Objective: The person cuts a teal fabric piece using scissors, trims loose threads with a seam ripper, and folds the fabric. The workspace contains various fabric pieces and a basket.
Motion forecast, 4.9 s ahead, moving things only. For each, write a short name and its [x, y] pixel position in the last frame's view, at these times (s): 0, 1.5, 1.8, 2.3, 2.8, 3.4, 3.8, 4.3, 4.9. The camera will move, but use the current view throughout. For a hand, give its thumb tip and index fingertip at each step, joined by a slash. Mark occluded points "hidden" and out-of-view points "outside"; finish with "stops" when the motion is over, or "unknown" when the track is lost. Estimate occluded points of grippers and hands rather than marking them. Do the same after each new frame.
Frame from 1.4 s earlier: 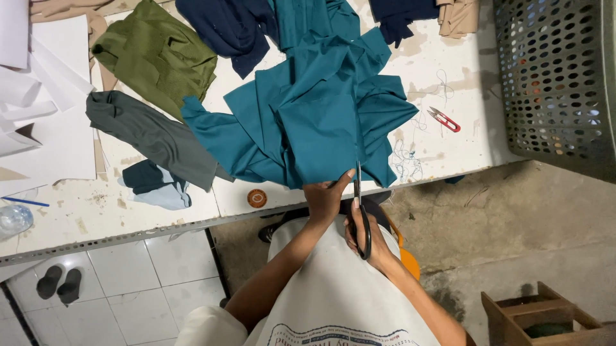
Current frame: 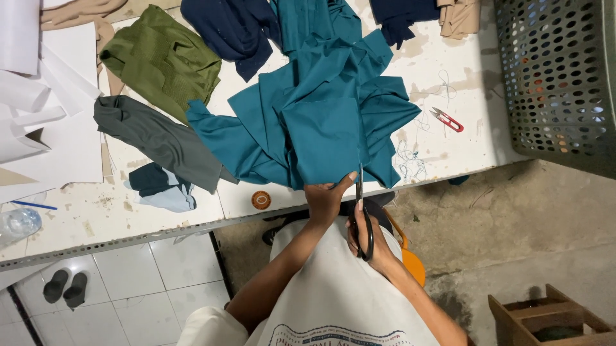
black-handled scissors: [362, 208] [360, 200] [359, 201] [360, 201] [359, 193] [356, 193] [358, 191] [357, 186] [355, 186]
right hand: [361, 200]/[346, 226] [353, 191]/[344, 220] [351, 194]/[346, 221] [357, 192]/[343, 219] [355, 183]/[340, 213] [348, 186]/[340, 213] [354, 180]/[338, 210] [352, 176]/[338, 207] [347, 179]/[338, 206]

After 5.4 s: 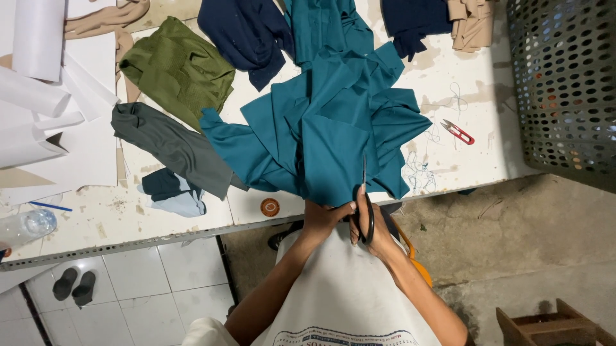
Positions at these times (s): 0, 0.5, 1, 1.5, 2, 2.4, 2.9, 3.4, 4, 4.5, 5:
black-handled scissors: [366, 196] [368, 194] [369, 187] [368, 187] [370, 185] [372, 179] [371, 179] [374, 178] [429, 157] [384, 145] [425, 146]
left hand: [359, 199]/[333, 182] [360, 200]/[332, 182] [364, 206]/[336, 189] [357, 204]/[341, 189] [352, 206]/[344, 193] [356, 208]/[343, 195] [362, 204]/[341, 195] [366, 205]/[340, 192] [338, 217]/[320, 236] [354, 136]/[353, 139] [371, 130]/[375, 129]
right hand: [362, 186]/[347, 220] [363, 183]/[350, 219] [361, 177]/[349, 210] [358, 181]/[357, 219] [364, 177]/[355, 214] [362, 169]/[355, 201] [361, 167]/[356, 199] [365, 166]/[363, 198] [417, 153]/[410, 176] [367, 160]/[383, 161] [399, 154]/[410, 168]

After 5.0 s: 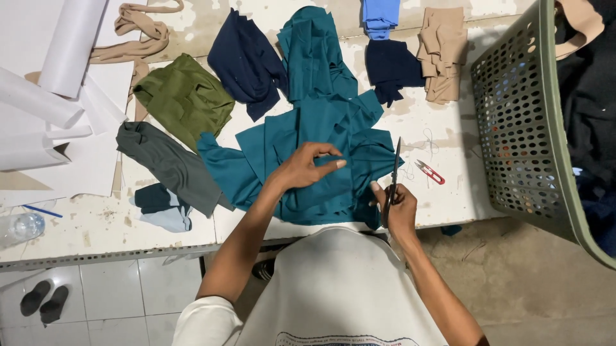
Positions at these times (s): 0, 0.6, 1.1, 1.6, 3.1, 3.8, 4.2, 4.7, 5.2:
black-handled scissors: [394, 181] [377, 199] [377, 200] [377, 197] [462, 153] [458, 175] stops
teal fabric piece: [318, 173] [326, 181] [330, 184] [331, 182] [317, 165] [321, 173] [329, 187] [321, 193] [324, 202]
left hand: [343, 162]/[347, 162] [355, 158]/[358, 159] [360, 160]/[364, 160] [362, 159]/[366, 159] [304, 111]/[306, 110] [322, 116]/[327, 115] [345, 173]/[345, 145] [332, 176]/[333, 165] [336, 165]/[346, 171]
right hand: [371, 186]/[381, 200] [370, 207]/[363, 211] [368, 206]/[361, 213] [369, 200]/[362, 214] [458, 165]/[462, 170] [355, 177]/[354, 155] [358, 179]/[358, 167] [421, 148]/[432, 143] [430, 178]/[431, 174]

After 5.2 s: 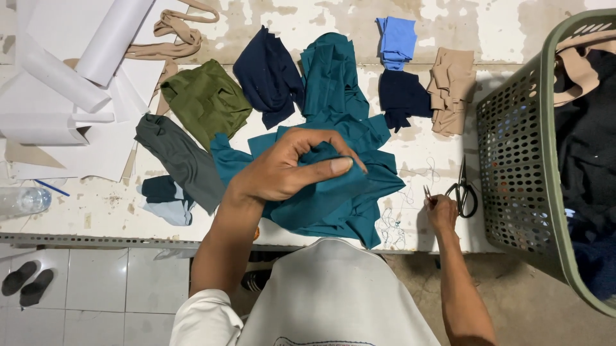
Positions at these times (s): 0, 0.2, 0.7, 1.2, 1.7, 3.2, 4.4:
red thread snips: [430, 199] [439, 190] [477, 172] [427, 222] [438, 228] [424, 238] [420, 232]
teal fabric piece: [332, 192] [339, 185] [332, 197] [346, 211] [336, 215] [352, 226] [354, 220]
left hand: [347, 159]/[356, 166] [334, 132]/[345, 154] [325, 144]/[313, 168] [353, 182]/[344, 182] [360, 216]/[355, 220] [381, 250]/[388, 224] [382, 236]/[386, 213]
right hand: [430, 203]/[431, 201] [438, 192]/[439, 191] [466, 171]/[464, 169] [390, 221]/[399, 227] [474, 250]/[417, 199] [435, 243]/[430, 217] [430, 239]/[423, 209]

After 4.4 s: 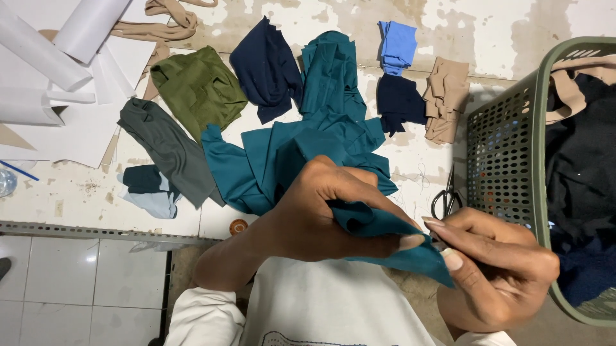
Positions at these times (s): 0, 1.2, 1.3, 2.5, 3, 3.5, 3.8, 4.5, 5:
red thread snips: [439, 242] [436, 230] [434, 228] [430, 230] [428, 226] [428, 226] [430, 226] [432, 223] [460, 201]
teal fabric piece: [373, 227] [374, 223] [374, 223] [377, 225] [377, 224] [379, 223] [379, 223] [379, 222] [357, 209]
left hand: [410, 247]/[415, 224] [409, 232]/[391, 236] [408, 234]/[399, 233] [408, 235]/[407, 229] [409, 234]/[405, 231] [407, 236]/[408, 228] [409, 234]/[408, 229] [409, 230]/[405, 231] [388, 194]/[389, 188]
right hand: [447, 249]/[439, 219] [441, 230]/[435, 204] [439, 231]/[433, 205] [437, 231]/[426, 204] [432, 227]/[425, 207] [435, 230]/[427, 205] [435, 227]/[428, 207] [435, 224]/[431, 200] [417, 200]/[425, 204]

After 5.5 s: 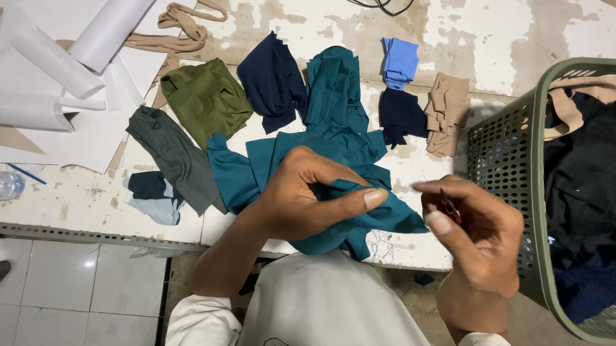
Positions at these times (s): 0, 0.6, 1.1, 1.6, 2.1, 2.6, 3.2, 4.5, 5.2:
red thread snips: [449, 209] [424, 240] [422, 244] [424, 236] [416, 240] [420, 236] [415, 237] [434, 182] [472, 166]
teal fabric piece: [352, 217] [350, 226] [350, 229] [349, 225] [349, 229] [349, 228] [350, 229] [335, 193] [354, 179]
left hand: [379, 198]/[376, 202] [388, 245]/[400, 230] [392, 253]/[405, 236] [392, 247]/[405, 233] [391, 253]/[406, 237] [395, 250]/[411, 237] [395, 252]/[408, 238] [352, 154]/[348, 150] [353, 169]/[368, 155]
right hand: [432, 212]/[420, 193] [432, 239]/[419, 216] [430, 242]/[418, 225] [433, 234]/[421, 212] [428, 241]/[413, 220] [429, 234]/[417, 219] [426, 241]/[410, 218] [396, 192]/[418, 202] [430, 157]/[422, 141]

